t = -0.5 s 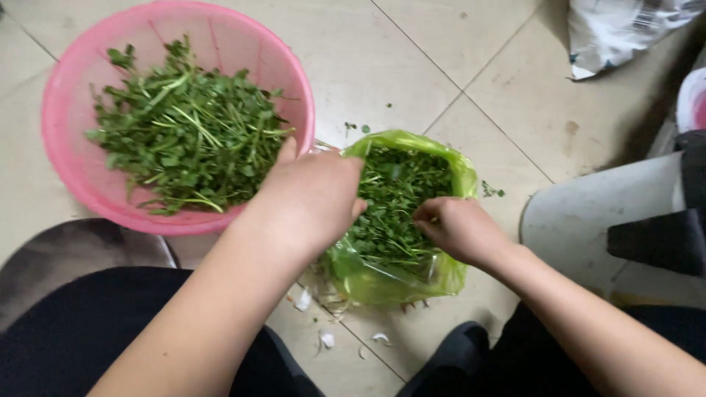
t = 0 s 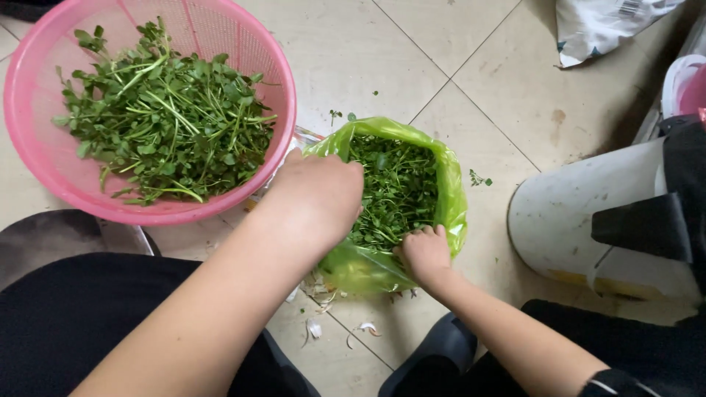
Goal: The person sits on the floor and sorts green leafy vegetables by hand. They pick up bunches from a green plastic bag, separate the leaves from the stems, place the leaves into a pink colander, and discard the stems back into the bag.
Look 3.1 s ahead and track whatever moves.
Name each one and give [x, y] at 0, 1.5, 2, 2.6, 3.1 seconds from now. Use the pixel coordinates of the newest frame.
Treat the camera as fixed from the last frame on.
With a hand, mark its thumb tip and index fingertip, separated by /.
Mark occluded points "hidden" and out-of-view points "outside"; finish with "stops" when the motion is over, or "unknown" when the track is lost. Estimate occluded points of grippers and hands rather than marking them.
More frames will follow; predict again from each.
small bunch of leafy green sprigs: hidden [423, 177] [429, 184] [423, 198] [408, 176]
left hand: [348, 198]/[348, 194] [412, 179]/[410, 174] [423, 184]/[427, 168] [407, 191]/[400, 197] [384, 97]/[390, 92]
right hand: [397, 252]/[408, 248] [476, 195]/[463, 199] [476, 209]/[461, 212] [470, 208]/[458, 215] [473, 202]/[464, 215]

